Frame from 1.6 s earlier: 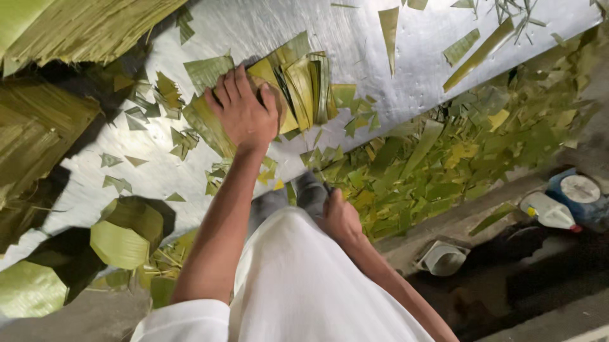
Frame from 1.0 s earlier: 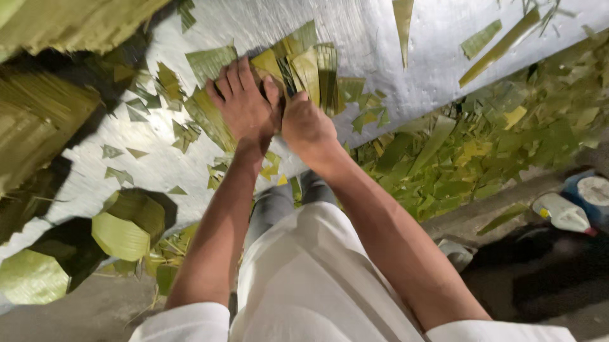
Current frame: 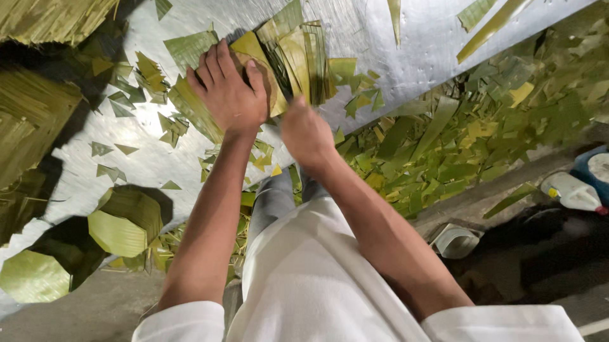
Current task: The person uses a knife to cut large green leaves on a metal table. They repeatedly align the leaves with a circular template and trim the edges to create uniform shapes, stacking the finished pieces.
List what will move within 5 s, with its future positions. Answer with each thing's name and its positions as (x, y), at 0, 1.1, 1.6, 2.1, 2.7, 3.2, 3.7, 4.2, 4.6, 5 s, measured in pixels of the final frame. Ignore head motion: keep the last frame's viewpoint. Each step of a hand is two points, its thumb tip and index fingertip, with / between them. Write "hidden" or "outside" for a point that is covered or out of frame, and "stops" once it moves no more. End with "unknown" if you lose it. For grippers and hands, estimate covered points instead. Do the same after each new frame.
black-handled knife: (288, 90) (295, 82) (445, 128) (409, 113) (285, 72) (275, 69) (272, 69) (268, 73) (284, 73) (281, 76)
bunch of long leaf strips: (301, 57) (307, 46) (432, 111) hidden hidden hidden hidden hidden hidden hidden
left hand: (249, 62)/(223, 42) (243, 61)/(215, 39) (244, 62)/(220, 51) (241, 62)/(218, 53) (239, 78)/(233, 71) (232, 82)/(219, 69) (232, 82)/(222, 72) (229, 82)/(220, 76) (239, 89)/(228, 83) (247, 96)/(234, 85)
right hand: (294, 121)/(302, 113) (297, 103)/(302, 102) (434, 136)/(427, 138) (394, 131)/(392, 127) (300, 85)/(303, 72) (290, 82)/(292, 68) (286, 80)/(289, 68) (282, 83)/(287, 72) (299, 85)/(305, 72) (304, 84)/(306, 67)

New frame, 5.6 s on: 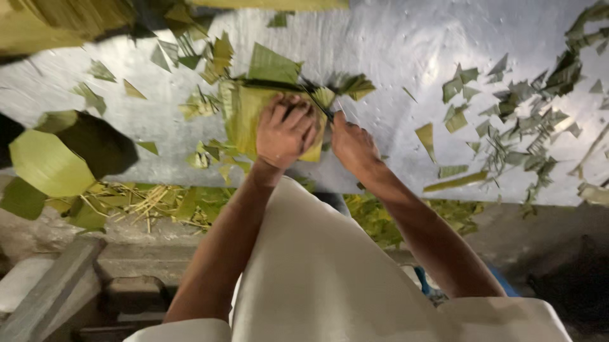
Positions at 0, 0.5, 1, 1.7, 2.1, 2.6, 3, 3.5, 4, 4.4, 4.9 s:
black-handled knife: (324, 110) (332, 116) (331, 121) (372, 131) (369, 148) (340, 165) (331, 157) (342, 140) (326, 146) stops
bunch of triangular leaf offcuts: (348, 87) (348, 87) (348, 87) (379, 82) (364, 79) hidden hidden hidden hidden hidden hidden
left hand: (314, 123)/(312, 113) (313, 123)/(313, 115) (313, 126)/(311, 118) (313, 121)/(311, 115) (313, 121)/(313, 114) (349, 120)/(358, 101) (350, 123)/(363, 117) (354, 122)/(366, 114) (360, 126)/(374, 118) (365, 125)/(379, 117) (369, 121)/(383, 114)
right hand: (340, 135)/(346, 127) (337, 134)/(340, 125) (340, 142)/(343, 136) (357, 144)/(363, 141) (359, 158)/(361, 157) (331, 176)/(328, 173) (319, 164)/(320, 168) (325, 146)/(325, 154) (313, 153)/(317, 155) (317, 146)/(321, 149) (311, 151)/(315, 151)

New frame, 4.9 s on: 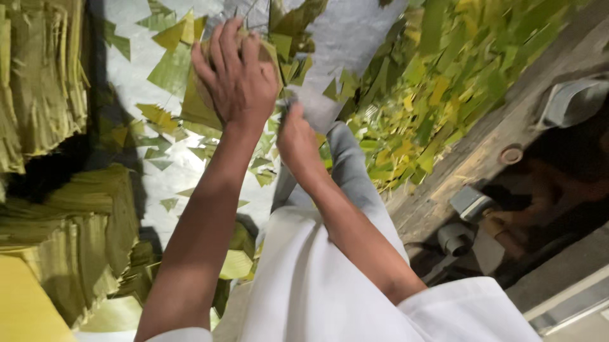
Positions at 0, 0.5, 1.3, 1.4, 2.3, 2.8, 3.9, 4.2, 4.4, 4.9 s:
black-handled knife: (288, 98) (286, 91) (279, 73) (278, 73) (277, 68) (271, 70) (322, 82) (313, 60) (309, 59) (365, 52)
round wooden template: (239, 78) (239, 78) (239, 78) (239, 78) (239, 78) (239, 78) (239, 78) (239, 78) (239, 78) (231, 113)
small stack of banana leaf sheets: (231, 85) (231, 85) (231, 85) (231, 85) (231, 85) (231, 85) (231, 85) (231, 85) (239, 90) (241, 94)
left hand: (256, 62)/(251, 42) (251, 60)/(248, 38) (247, 77)/(245, 67) (247, 78)/(244, 69) (241, 71)/(238, 72) (237, 74)/(233, 74) (245, 87)/(241, 64) (235, 64)/(245, 34) (239, 65)/(251, 40) (221, 110)/(224, 57)
right hand: (287, 121)/(293, 115) (293, 118)/(294, 114) (290, 88)/(299, 81) (289, 89)/(297, 80) (295, 88)/(294, 71) (284, 87)/(289, 81) (342, 91)/(333, 80) (328, 64)/(314, 54) (328, 64)/(314, 54) (381, 58)/(373, 47)

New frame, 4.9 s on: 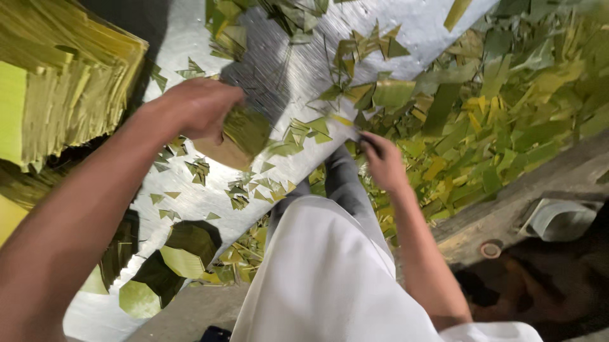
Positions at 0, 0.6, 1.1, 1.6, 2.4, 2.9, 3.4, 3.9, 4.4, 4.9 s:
black-handled knife: (355, 135) (353, 114) (282, 84) (259, 101) (264, 101) (262, 98) (322, 154) (266, 116) (248, 117) (298, 147)
round wooden template: (223, 145) (219, 128) (234, 118) (226, 118) (211, 129) stops
small stack of banana leaf sheets: (238, 133) (205, 121) stops
left hand: (215, 140)/(234, 102) (214, 138)/(208, 131) (226, 123)/(215, 120) (231, 122)/(185, 122) (229, 96)/(223, 92) (232, 95)/(225, 93) (226, 98)/(223, 98) (235, 103)/(224, 100) (215, 113)/(215, 120) (218, 107)/(216, 104)
right hand: (366, 144)/(363, 134) (357, 137)/(360, 122) (290, 104)/(288, 96) (267, 119)/(272, 108) (267, 120)/(276, 115) (269, 112)/(279, 109) (327, 178)/(332, 164) (271, 130)/(284, 114) (261, 137)/(269, 134) (305, 174)/(313, 164)

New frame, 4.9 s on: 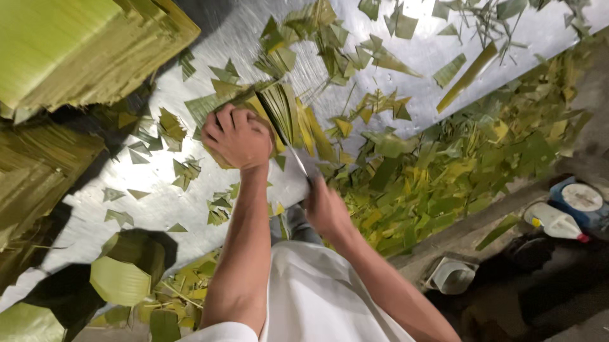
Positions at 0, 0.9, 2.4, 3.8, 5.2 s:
black-handled knife: (304, 171) (315, 201) (293, 167) (291, 133) (291, 126)
left hand: (243, 121)/(245, 117) (235, 127)/(242, 128) (241, 128)/(244, 124) (244, 130)/(232, 126) (251, 133)/(246, 133)
right hand: (310, 195)/(316, 188) (319, 219)/(326, 215) (293, 175)/(298, 169) (302, 145)/(310, 135) (304, 132)/(304, 115)

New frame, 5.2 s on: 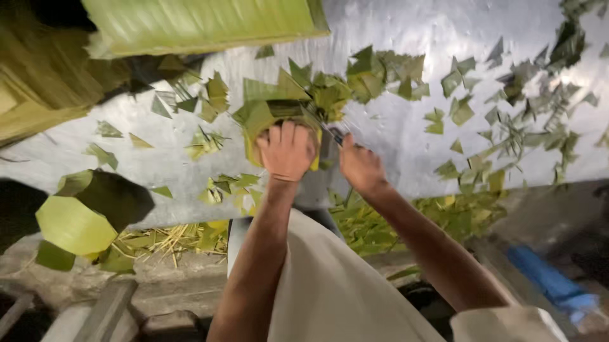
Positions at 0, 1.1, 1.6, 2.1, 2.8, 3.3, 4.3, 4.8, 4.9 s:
black-handled knife: (332, 133) (329, 196) (303, 185) (301, 163) (296, 165) (286, 179) (331, 163) (319, 144) (319, 144)
left hand: (305, 130)/(303, 129) (315, 125)/(320, 125) (313, 123)/(317, 121) (316, 125)/(319, 122) (321, 128)/(327, 125) (320, 130)/(328, 121) (312, 129)/(320, 119) stops
right hand: (341, 146)/(348, 130) (324, 207)/(321, 210) (289, 193)/(295, 199) (288, 171)/(283, 177) (296, 174)/(278, 178) (270, 181)/(286, 182) (326, 174)/(330, 168) (317, 162)/(321, 160) (316, 164)/(318, 161)

